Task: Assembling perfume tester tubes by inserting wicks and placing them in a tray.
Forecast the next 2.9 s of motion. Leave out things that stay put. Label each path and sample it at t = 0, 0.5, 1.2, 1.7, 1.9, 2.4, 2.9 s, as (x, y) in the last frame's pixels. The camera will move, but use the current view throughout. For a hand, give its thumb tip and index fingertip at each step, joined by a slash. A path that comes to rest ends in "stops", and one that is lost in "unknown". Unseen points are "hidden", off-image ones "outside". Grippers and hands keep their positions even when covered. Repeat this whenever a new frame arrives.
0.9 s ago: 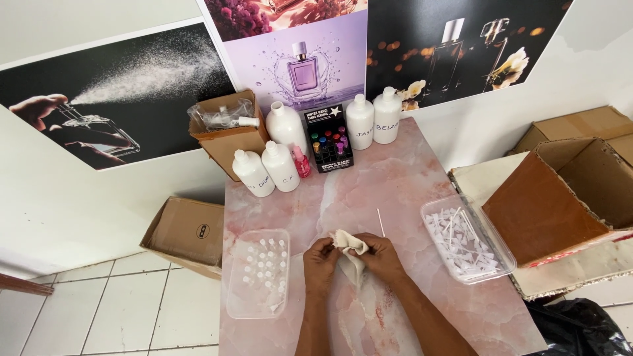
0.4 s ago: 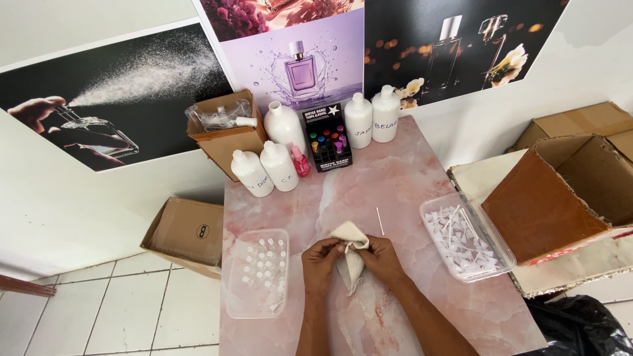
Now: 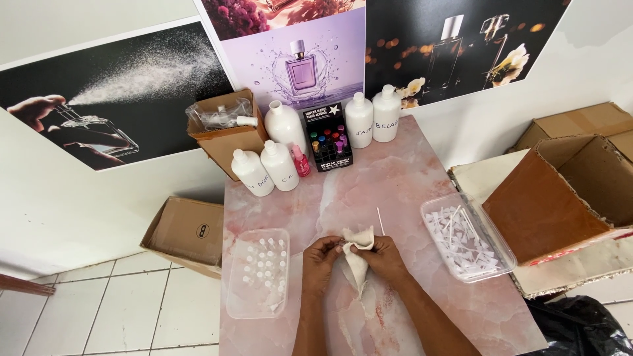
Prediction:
right hand: (351, 248)/(349, 246) (352, 247)/(359, 258) (343, 255)/(343, 244) (346, 250)/(348, 255) (351, 245)/(349, 243) (350, 251)/(345, 241) (351, 242)/(349, 230)

